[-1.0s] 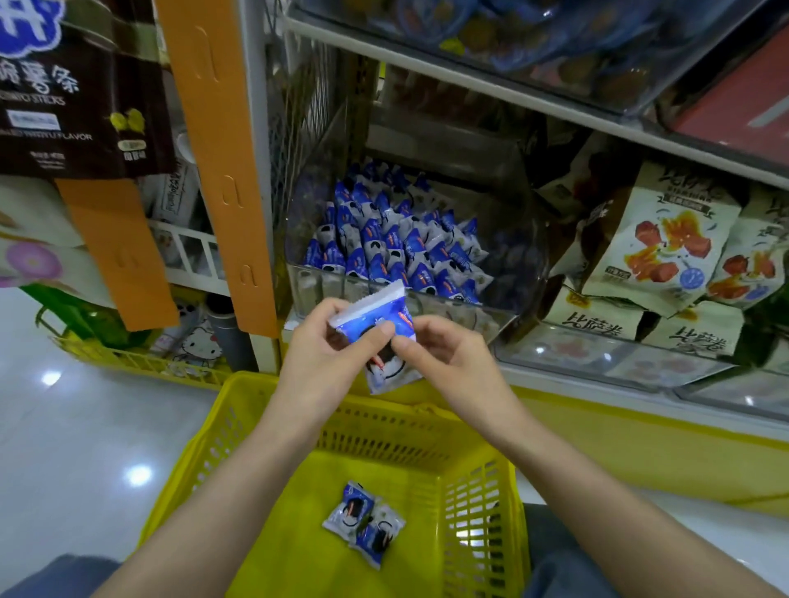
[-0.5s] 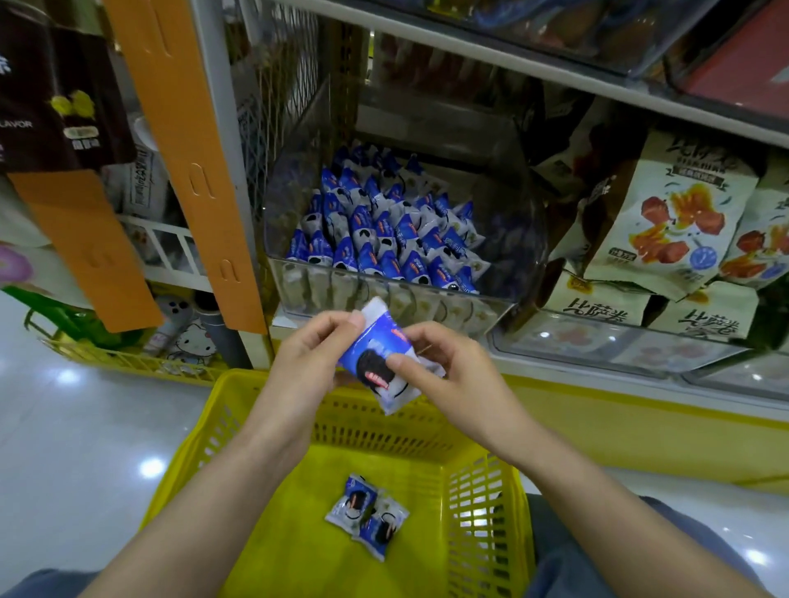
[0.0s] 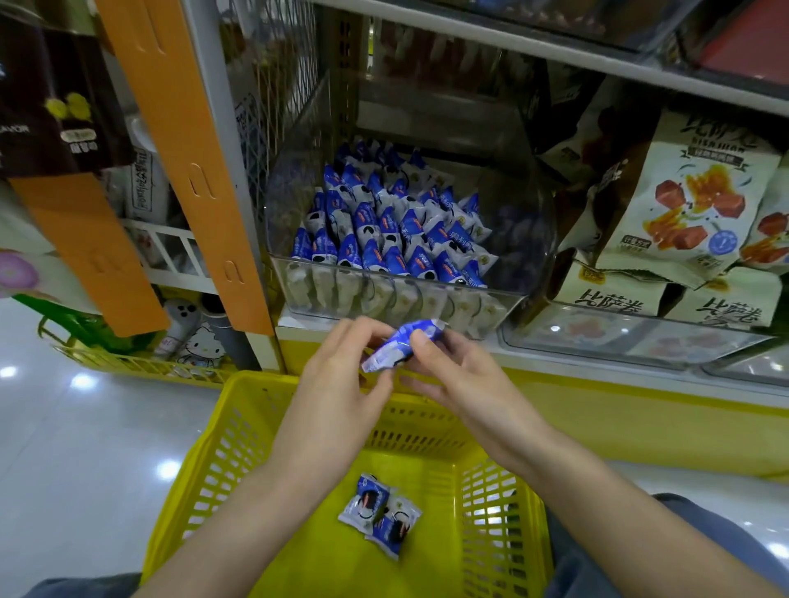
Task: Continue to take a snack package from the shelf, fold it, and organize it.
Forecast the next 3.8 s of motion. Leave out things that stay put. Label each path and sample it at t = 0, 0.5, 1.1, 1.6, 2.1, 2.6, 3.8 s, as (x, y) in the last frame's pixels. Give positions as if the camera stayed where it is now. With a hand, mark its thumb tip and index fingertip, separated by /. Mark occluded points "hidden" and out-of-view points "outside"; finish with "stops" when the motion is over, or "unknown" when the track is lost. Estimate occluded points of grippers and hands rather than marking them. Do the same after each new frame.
blue and white cookie snack packet: (402, 345) (416, 338) (407, 349) (396, 378) (411, 355) (403, 347) (395, 304)
left hand: (397, 367)/(407, 339) (421, 349)/(409, 322) (392, 352)/(395, 329) (389, 349)/(375, 357) (393, 363)/(406, 329) (406, 339)/(411, 323) (389, 268)/(404, 248)
right hand: (413, 336)/(395, 330) (428, 324)/(401, 316) (403, 344)/(389, 330) (383, 370)/(366, 352) (405, 338)/(388, 335) (380, 373)/(390, 309) (398, 335)/(395, 304)

